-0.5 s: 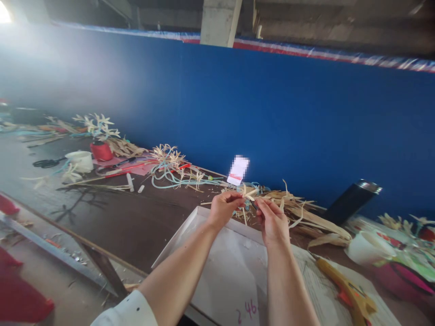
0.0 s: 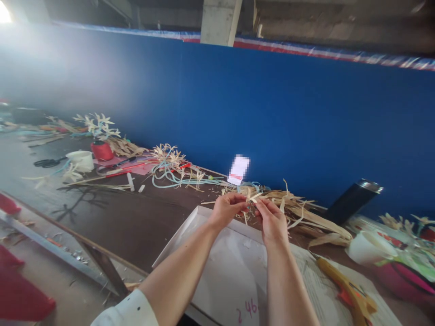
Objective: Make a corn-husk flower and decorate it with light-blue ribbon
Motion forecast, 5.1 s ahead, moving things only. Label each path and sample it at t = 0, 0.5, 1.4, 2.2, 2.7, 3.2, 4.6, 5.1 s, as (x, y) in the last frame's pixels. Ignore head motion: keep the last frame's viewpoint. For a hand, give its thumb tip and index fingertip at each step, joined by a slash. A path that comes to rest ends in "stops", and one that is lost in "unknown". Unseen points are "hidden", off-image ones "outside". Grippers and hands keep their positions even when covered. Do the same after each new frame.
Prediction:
yellow hot glue gun: (345, 289) (345, 289) (345, 289) (345, 289) (345, 289) hidden (273, 218) (273, 219)
right hand: (256, 199)/(255, 198) (256, 200)/(254, 199) (254, 201)/(252, 200) (305, 235)/(306, 232) (338, 297)/(359, 324) unknown

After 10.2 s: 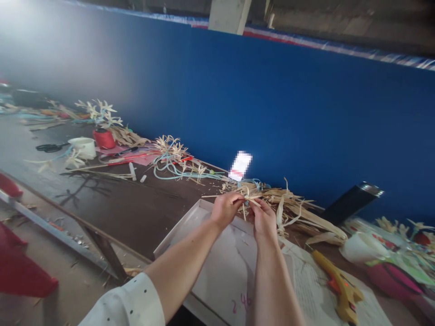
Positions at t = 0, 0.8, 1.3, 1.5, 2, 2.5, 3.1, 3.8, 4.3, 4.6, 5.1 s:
right hand: (249, 199)/(249, 199) (250, 200)/(250, 199) (250, 201)/(249, 201) (252, 200)/(252, 197) (249, 198)/(257, 186) (248, 198)/(257, 186) (248, 197)/(258, 186) (246, 197)/(253, 189) (246, 198)/(248, 196) (247, 198)/(250, 196) (247, 198)/(252, 196)

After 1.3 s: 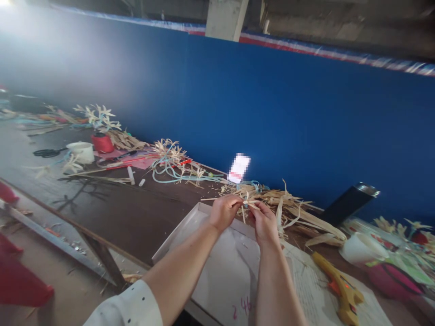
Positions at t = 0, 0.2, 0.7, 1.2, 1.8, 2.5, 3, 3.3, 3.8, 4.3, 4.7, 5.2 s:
right hand: (249, 203)/(248, 203) (251, 202)/(250, 200) (247, 201)/(255, 189) (247, 200)/(256, 188) (246, 200)/(256, 188) (245, 200)/(252, 192) (245, 201)/(247, 199) stops

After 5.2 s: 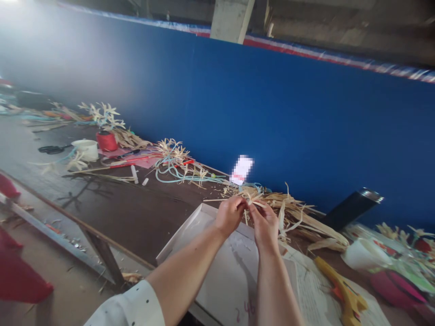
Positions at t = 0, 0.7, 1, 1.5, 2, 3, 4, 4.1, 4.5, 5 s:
left hand: (243, 205)/(248, 207) (243, 205)/(248, 207) (242, 205)/(248, 206) (243, 205)/(247, 206) (247, 207)/(251, 201) (236, 188)/(234, 190) (245, 196)/(242, 200) stops
right hand: (251, 203)/(252, 201) (250, 204)/(253, 200) (249, 203)/(255, 199) (251, 202)/(260, 191) (253, 202)/(267, 190) (262, 202)/(282, 194) (247, 203)/(268, 190) stops

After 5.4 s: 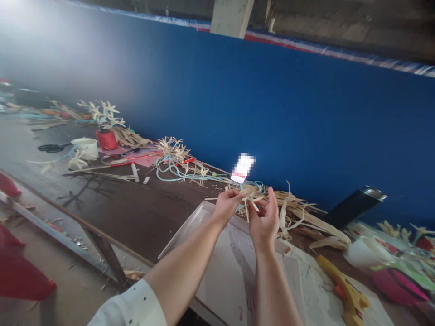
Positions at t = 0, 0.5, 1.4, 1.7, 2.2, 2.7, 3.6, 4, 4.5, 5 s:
corn-husk flower: (249, 198) (251, 199) (256, 197) (257, 199) (257, 200) (259, 200) (251, 199) stops
left hand: (245, 193)/(243, 199) (246, 193)/(244, 197) (244, 191)/(244, 197) (248, 191)/(250, 192) (254, 200)/(250, 208) (253, 199)/(249, 208) (246, 190)/(245, 195) (249, 195)/(247, 199) stops
right hand: (250, 201)/(271, 189) (254, 201)/(273, 189) (262, 199)/(282, 192) (260, 200)/(280, 192) (260, 201)/(281, 192) (261, 201)/(283, 193) (254, 202)/(273, 189) (252, 201)/(273, 189) (253, 199)/(277, 190) (254, 200)/(277, 191)

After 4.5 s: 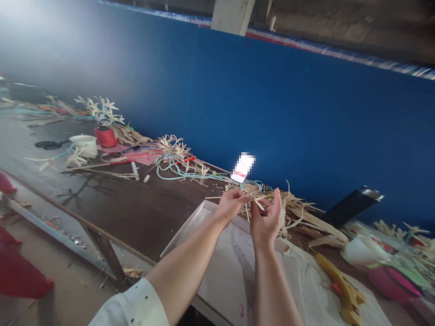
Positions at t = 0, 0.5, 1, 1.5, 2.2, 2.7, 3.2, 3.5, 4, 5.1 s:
left hand: (252, 194)/(247, 200) (251, 195)/(247, 201) (252, 193)/(248, 184) (248, 192)/(247, 194) (245, 191)/(243, 195) (244, 188)/(246, 193) (255, 204)/(256, 198) (252, 202)/(256, 197) (252, 198)/(255, 196) (253, 203)/(256, 200)
right hand: (254, 199)/(278, 190) (255, 199)/(278, 190) (252, 201)/(273, 189) (248, 202)/(269, 188) (247, 202)/(265, 187) (250, 201)/(269, 188) (257, 200)/(275, 190) (257, 200)/(274, 190) (259, 201)/(272, 191) (264, 199)/(263, 195)

